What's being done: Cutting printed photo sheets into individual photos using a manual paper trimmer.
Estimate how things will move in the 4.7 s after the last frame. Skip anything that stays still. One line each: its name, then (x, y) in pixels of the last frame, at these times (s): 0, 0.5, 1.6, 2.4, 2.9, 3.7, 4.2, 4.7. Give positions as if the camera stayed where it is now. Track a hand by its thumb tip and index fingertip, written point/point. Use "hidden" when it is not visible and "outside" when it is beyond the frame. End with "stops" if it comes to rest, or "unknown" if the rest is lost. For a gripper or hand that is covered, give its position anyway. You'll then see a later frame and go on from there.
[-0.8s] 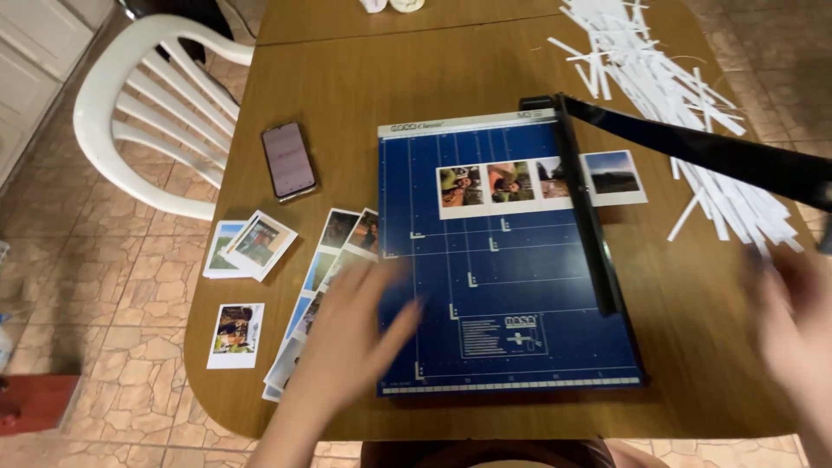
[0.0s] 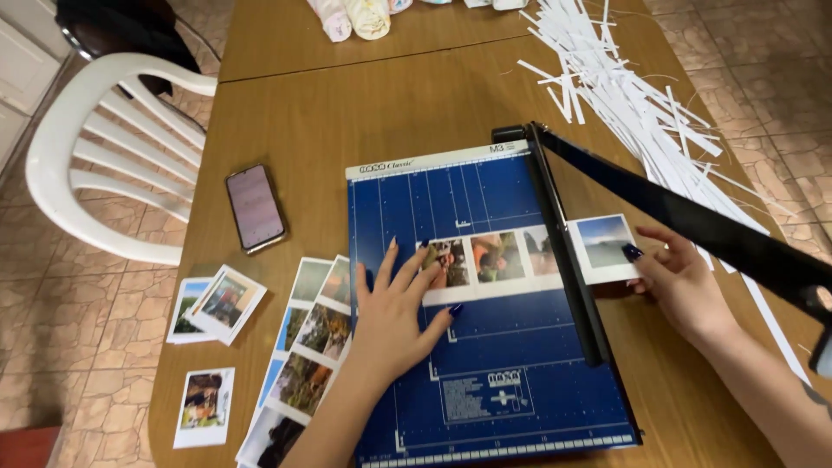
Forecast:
left hand: (451, 309)/(439, 266) (442, 291)/(438, 253) stops
right hand: (638, 261)/(633, 232) (635, 245)/(650, 269) (635, 242)/(612, 239) (636, 243)/(612, 242) (635, 242)/(613, 244) (641, 249)/(636, 265) (637, 245)/(617, 250) (637, 247)/(619, 254)

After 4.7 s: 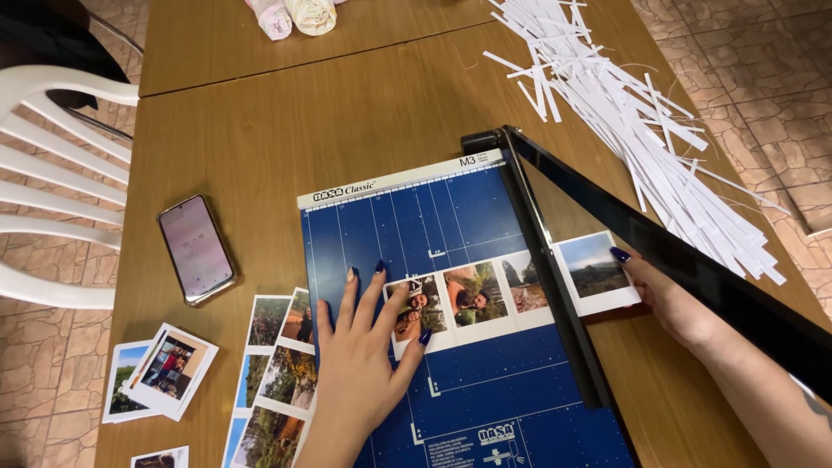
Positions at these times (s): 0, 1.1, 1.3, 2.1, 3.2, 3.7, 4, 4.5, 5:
strip of four printed photos: (514, 291) (512, 292) (513, 292) (513, 291) (514, 291) (508, 291) (507, 283) (504, 287) (495, 289)
black paper trimmer blade arm: (689, 265) (689, 265) (689, 265) (689, 265) (689, 265) (689, 265) (650, 296) (604, 332) (582, 321)
left hand: (419, 337)/(407, 285) (415, 337)/(404, 283) (417, 336)/(404, 284) (416, 336)/(405, 284) (417, 334)/(405, 284) (414, 331)/(400, 282) (414, 325)/(401, 277) stops
right hand: (623, 256)/(604, 264) (622, 254)/(597, 263) (624, 257)/(610, 270) (624, 255)/(597, 255) (626, 252)/(600, 256) (761, 267)/(788, 245) unknown

